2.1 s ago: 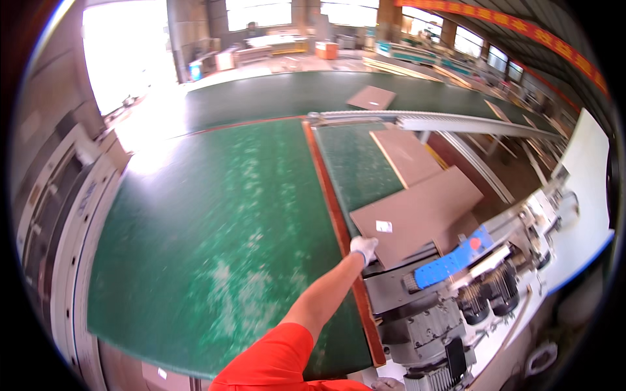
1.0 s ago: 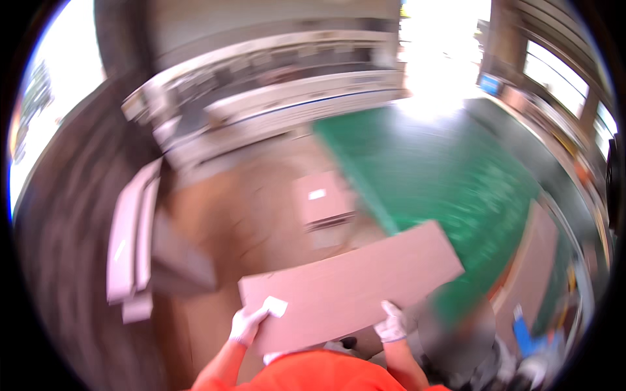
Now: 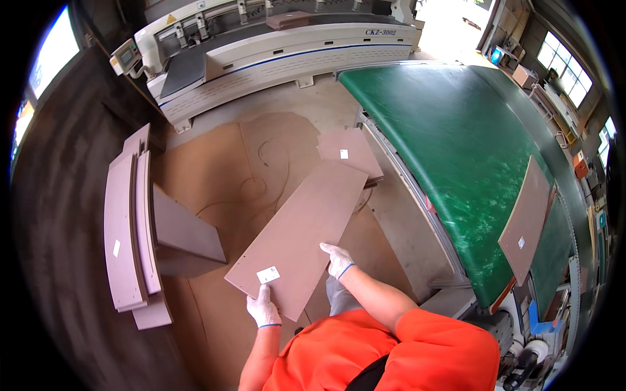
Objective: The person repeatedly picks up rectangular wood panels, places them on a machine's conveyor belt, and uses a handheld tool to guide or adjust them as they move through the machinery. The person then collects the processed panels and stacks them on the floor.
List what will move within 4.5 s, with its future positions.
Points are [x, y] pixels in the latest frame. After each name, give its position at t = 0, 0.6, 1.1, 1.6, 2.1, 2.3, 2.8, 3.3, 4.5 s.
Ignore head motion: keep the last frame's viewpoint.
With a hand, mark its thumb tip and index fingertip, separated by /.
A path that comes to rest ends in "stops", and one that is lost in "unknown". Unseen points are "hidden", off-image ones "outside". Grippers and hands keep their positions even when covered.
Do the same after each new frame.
long pink-brown wood panel: [301, 235] [330, 197] [342, 183] [343, 146] [343, 146] [343, 146] [343, 146] hidden hidden
long pink-brown wood panel: [119, 235] [119, 235] [119, 235] [130, 222] [139, 207] [140, 194] [173, 123] [192, 89] [218, 54]
long pink-brown wood panel: hidden hidden hidden hidden hidden hidden hidden [235, 138] [175, 114]
left hand: [264, 287]/[258, 282] [308, 257]/[309, 261] [205, 268]/[202, 269] [126, 269]/[119, 278] [144, 250]/[137, 261] [151, 239]/[144, 250] [162, 163]/[167, 171] [185, 109]/[190, 113] [219, 57]/[219, 59]
right hand: [319, 245]/[319, 247] [361, 215]/[362, 222] [340, 222]/[344, 220] [186, 222]/[189, 219] [159, 235]/[168, 240] [160, 208]/[168, 213] [186, 132]/[186, 137] [204, 90]/[206, 94] [248, 38]/[247, 38]

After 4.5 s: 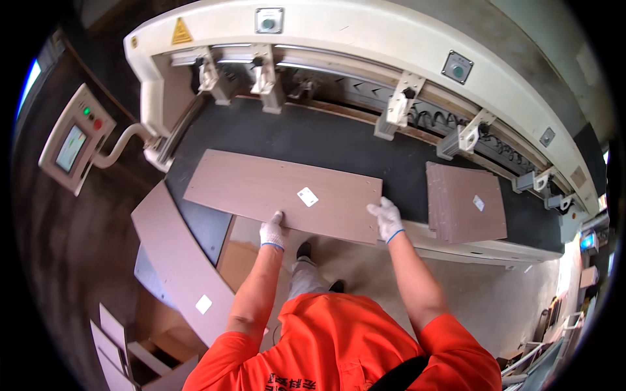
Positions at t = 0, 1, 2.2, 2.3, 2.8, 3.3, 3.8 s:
long pink-brown wood panel: [284, 194] [308, 135] [327, 145] [328, 135] stops
stack of small brown panels: [467, 203] [467, 203] [467, 203] [467, 203] [476, 208] [487, 214] [489, 208]
left hand: [279, 210]/[280, 209] [303, 159]/[289, 138] [268, 153]/[253, 130] [314, 164]/[302, 141] [451, 195]/[444, 189] [454, 119]/[455, 97] [449, 107]/[455, 83]
right hand: [369, 208]/[368, 200] [369, 188]/[393, 177] [427, 220]/[427, 225] [459, 242]/[459, 248] [468, 249]/[463, 242] [492, 240]/[499, 240] [451, 227]/[458, 218]

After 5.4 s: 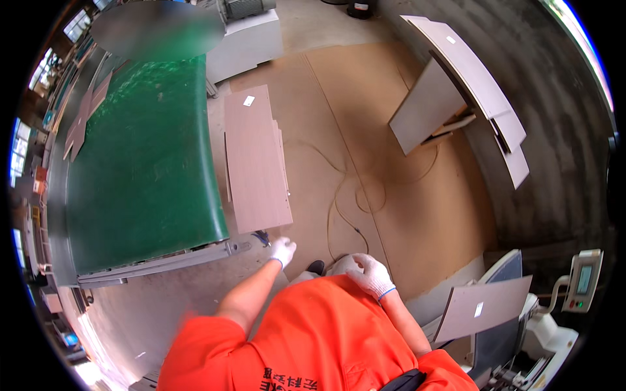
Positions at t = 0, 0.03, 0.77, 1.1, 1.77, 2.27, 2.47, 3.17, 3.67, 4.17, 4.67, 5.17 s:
blue air blow gun with hose: [261, 238] [261, 238] hidden hidden hidden [393, 20] [417, 30] [461, 125] [479, 232] outside outside outside
left hand: [294, 244]/[289, 242] [296, 247]/[291, 246] [312, 168]/[312, 172] [297, 148]/[297, 159] [338, 78]/[337, 78] [362, 107]/[363, 112] [390, 131]/[388, 134] [359, 177]/[359, 175] [433, 295]/[435, 296] outside outside [402, 355]/[400, 347]
right hand: [349, 272]/[357, 258] [350, 269]/[357, 255] [386, 199]/[391, 202] [375, 205]/[377, 208] [372, 140]/[373, 148] [362, 83]/[364, 89] [392, 77]/[391, 78] [435, 278]/[430, 272] [416, 360]/[421, 347] outside outside outside

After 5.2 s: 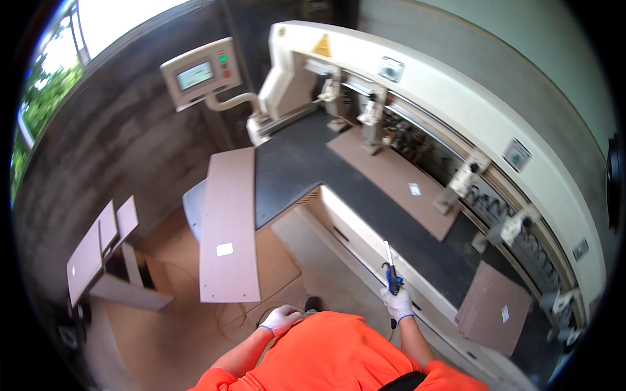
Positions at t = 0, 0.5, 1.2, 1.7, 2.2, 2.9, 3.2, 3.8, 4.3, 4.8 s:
long pink-brown wood panel: [394, 181] [394, 181] [394, 181] [394, 181] [382, 194] [327, 235] [309, 230] [269, 229] [234, 197] [234, 197]
long pink-brown wood panel: [229, 225] [229, 230] [218, 230] [215, 228] [215, 228] [215, 228] [218, 230] [183, 255] [289, 234] [383, 216]
blue air blow gun with hose: [393, 278] [331, 294] [433, 260] [451, 251] [429, 282] [360, 266] [339, 260] [272, 261] [376, 253] [440, 273]
left hand: [298, 314]/[297, 312] [236, 292]/[238, 291] [211, 311]/[228, 310] [267, 281]/[271, 286] [373, 247]/[370, 252] [297, 291]/[305, 294] [202, 303]/[213, 297] [192, 326]/[186, 310] [236, 300]/[240, 284] [298, 185]/[298, 186]
right hand: [381, 293]/[384, 296] [329, 303]/[335, 298] [425, 264]/[435, 267] [447, 262]/[451, 265] [427, 293]/[431, 294] [357, 274]/[358, 272] [333, 272]/[336, 268] [271, 271]/[275, 269] [365, 255]/[366, 260] [428, 276]/[430, 281]

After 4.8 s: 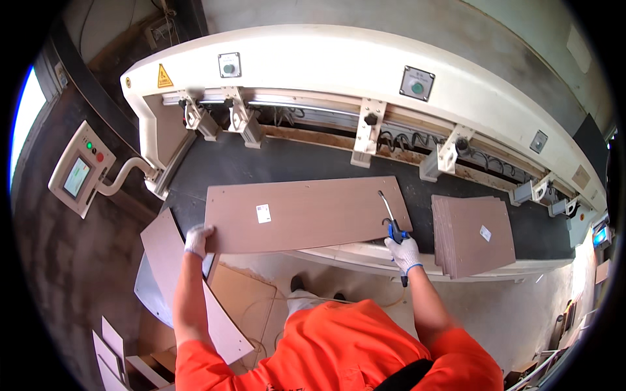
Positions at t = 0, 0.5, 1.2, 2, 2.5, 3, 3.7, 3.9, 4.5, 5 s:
long pink-brown wood panel: [176, 274] [176, 274] [176, 274] [189, 288] [203, 284] [211, 305] [184, 302] stops
long pink-brown wood panel: [305, 213] [288, 177] [303, 160] [289, 181] stops
blue air blow gun with hose: [395, 232] [377, 217] [403, 200] [336, 305] [313, 304] [281, 324] [264, 341] [263, 350] [279, 376] outside
left hand: [211, 228]/[213, 228] [278, 210]/[265, 188] [285, 194]/[272, 174] [215, 324]/[194, 328] [221, 354]/[229, 353] [256, 363]/[264, 359] unknown
right hand: [385, 241]/[390, 244] [369, 221]/[374, 224] [387, 197]/[394, 197] [340, 310]/[342, 301] [314, 317]/[322, 309] [281, 331]/[285, 328] [273, 346]/[274, 343] [276, 354]/[276, 350] [291, 375]/[291, 372] outside

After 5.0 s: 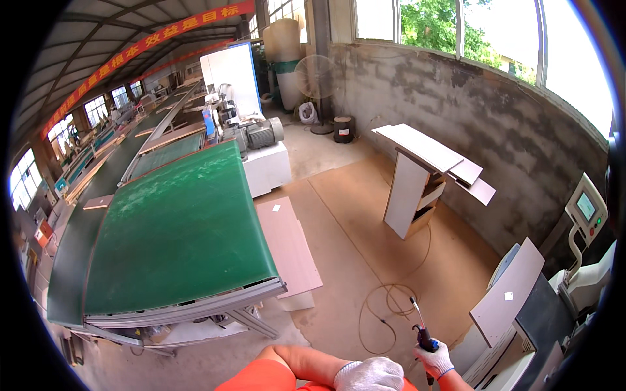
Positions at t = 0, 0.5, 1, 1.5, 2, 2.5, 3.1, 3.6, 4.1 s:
blue air blow gun with hose: [425, 340] [434, 338] [464, 335] [446, 336] [423, 374] outside outside outside hidden
left hand: outside outside [467, 384]/[469, 380] [420, 348]/[416, 346] [363, 359]/[360, 362] [406, 371]/[402, 373] outside outside [547, 353]/[548, 348]
right hand: [415, 349]/[418, 350] [429, 347]/[429, 345] [454, 349]/[454, 350] [435, 349]/[438, 345] [416, 375]/[416, 379] outside outside outside unknown

